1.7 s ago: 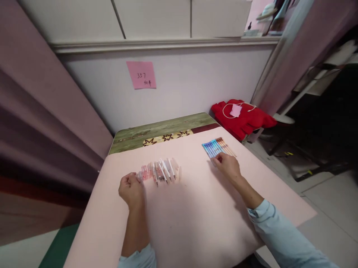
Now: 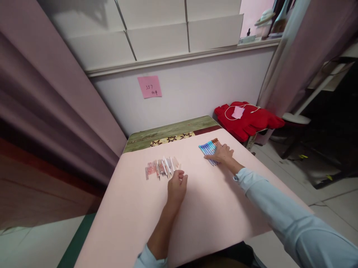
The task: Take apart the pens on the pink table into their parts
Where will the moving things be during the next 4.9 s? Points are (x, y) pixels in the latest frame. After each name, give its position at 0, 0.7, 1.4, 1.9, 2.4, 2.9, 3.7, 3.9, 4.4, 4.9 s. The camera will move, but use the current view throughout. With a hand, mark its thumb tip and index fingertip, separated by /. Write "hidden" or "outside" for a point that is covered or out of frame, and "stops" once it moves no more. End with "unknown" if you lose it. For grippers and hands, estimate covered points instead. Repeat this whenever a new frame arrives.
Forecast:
bunch of blue and orange pens: (211, 151) (208, 152) (208, 166) (208, 176) (171, 199) (169, 201) (168, 195) stops
left hand: (186, 176)/(185, 174) (202, 145)/(200, 139) (206, 160)/(208, 154) (205, 171)/(207, 168) (168, 193)/(170, 186) (163, 190)/(166, 194) (164, 197)/(169, 189) (163, 194)/(169, 187) (165, 190)/(170, 187) (164, 188)/(169, 187)
right hand: (206, 156)/(218, 144) (204, 159)/(212, 142) (208, 173)/(209, 155) (208, 185)/(209, 172) (177, 206)/(177, 194) (181, 208)/(179, 196) (178, 196)/(178, 189) (180, 200)/(178, 188) (179, 203)/(181, 194) (178, 204)/(179, 195)

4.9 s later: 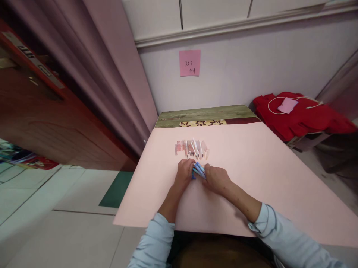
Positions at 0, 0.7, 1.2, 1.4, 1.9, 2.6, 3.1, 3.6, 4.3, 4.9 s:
bunch of blue and orange pens: (200, 170) (202, 168) (205, 170) (207, 169) (208, 167) (205, 157) (201, 137) stops
left hand: (194, 163)/(197, 164) (191, 162)/(191, 169) (191, 161)/(190, 168) (187, 161)/(191, 163) (181, 158)/(185, 154) (179, 156)/(181, 155) (196, 154)/(198, 154) (193, 154)/(192, 154) (196, 156)/(194, 157) (191, 156)/(190, 157)
right hand: (205, 180)/(207, 173) (207, 177)/(206, 170) (208, 179)/(209, 171) (207, 176)/(210, 169) (210, 171)/(207, 164) (212, 168)/(213, 169) (200, 157)/(198, 167) (195, 165)/(198, 170) (204, 160)/(202, 176) (201, 168)/(206, 172)

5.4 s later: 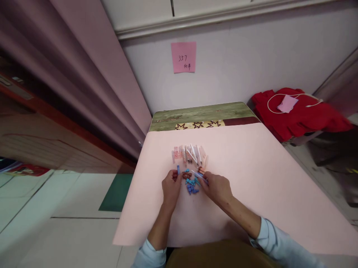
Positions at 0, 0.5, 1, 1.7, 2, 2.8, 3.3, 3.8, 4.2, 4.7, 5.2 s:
blue pen barrel: (200, 176) (206, 189) (208, 193) (212, 198) stops
left hand: (184, 173)/(181, 173) (182, 174)/(180, 173) (176, 175)/(178, 172) (177, 175)/(178, 174) (173, 173)/(174, 172) (201, 175)/(201, 171) (198, 172)/(197, 171) (201, 176)/(201, 174) (198, 172)/(198, 171) (200, 172)/(195, 165) (197, 171)/(187, 160)
right hand: (201, 179)/(205, 180) (203, 172)/(204, 186) (199, 186)/(202, 195) (215, 179)/(217, 183) (216, 179)/(216, 181) (206, 179)/(205, 194) (203, 181)/(203, 191) (205, 186)/(204, 197) (205, 177)/(199, 192) (206, 177)/(199, 189) (200, 185)/(204, 189)

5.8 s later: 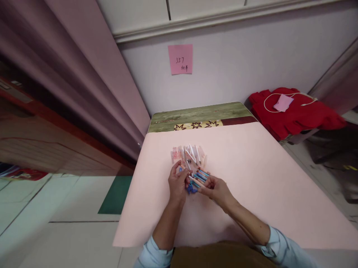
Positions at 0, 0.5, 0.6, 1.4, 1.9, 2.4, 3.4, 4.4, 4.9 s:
peach pen: (199, 183) (204, 174) (204, 171) (205, 173) (193, 178) (191, 172) (191, 178) hidden hidden
left hand: (190, 168)/(182, 162) (192, 174)/(186, 162) (192, 174)/(186, 162) (190, 170)/(187, 165) (190, 171)/(191, 169) (172, 173)/(175, 168) (176, 174)/(179, 168) (203, 166)/(202, 163) (206, 162)/(203, 161)
right hand: (198, 188)/(208, 189) (204, 177)/(208, 183) (204, 175)/(207, 179) (208, 177)/(211, 181) (192, 169)/(192, 163) (192, 172)/(191, 171) (217, 180)/(216, 177) (210, 172)/(205, 179) (213, 168)/(211, 174)

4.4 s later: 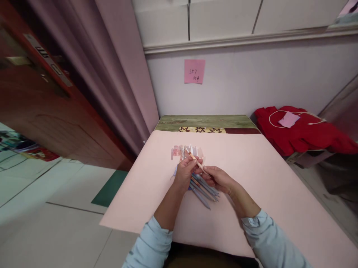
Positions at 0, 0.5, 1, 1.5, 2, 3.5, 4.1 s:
peach pen barrel: (199, 165) (204, 163) (205, 164) (204, 164) (210, 165) (209, 163) (204, 165)
peach pen grip section: (192, 156) (194, 155) (193, 156) (192, 156) (187, 155) (184, 159) (185, 170)
left hand: (198, 160)/(198, 158) (201, 157)/(200, 157) (201, 157)/(199, 159) (200, 158)/(198, 159) (192, 157)/(190, 156) (185, 160)/(187, 155) (173, 157)/(175, 162)
right hand: (203, 167)/(198, 174) (208, 163)/(205, 172) (210, 162)/(206, 173) (210, 162)/(206, 174) (208, 167)/(210, 166) (209, 165)/(209, 161) (209, 164)/(208, 170)

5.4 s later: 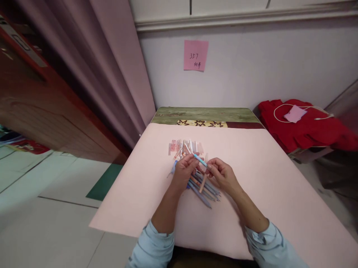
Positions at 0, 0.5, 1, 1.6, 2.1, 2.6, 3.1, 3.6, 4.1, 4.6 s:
left hand: (198, 161)/(199, 155) (198, 160)/(198, 159) (197, 159)/(197, 159) (197, 159)/(196, 158) (195, 158)/(195, 155) (200, 163)/(203, 162) (199, 159)/(200, 159) (199, 162)/(202, 158) (199, 160)/(200, 161) (198, 159)/(196, 159)
right hand: (209, 165)/(208, 168) (208, 167)/(205, 178) (201, 172)/(205, 172) (208, 163)/(207, 177) (209, 163)/(208, 176) (206, 167)/(201, 180) (205, 165)/(205, 175) (205, 171)/(206, 181) (201, 170)/(205, 181) (206, 164)/(204, 176)

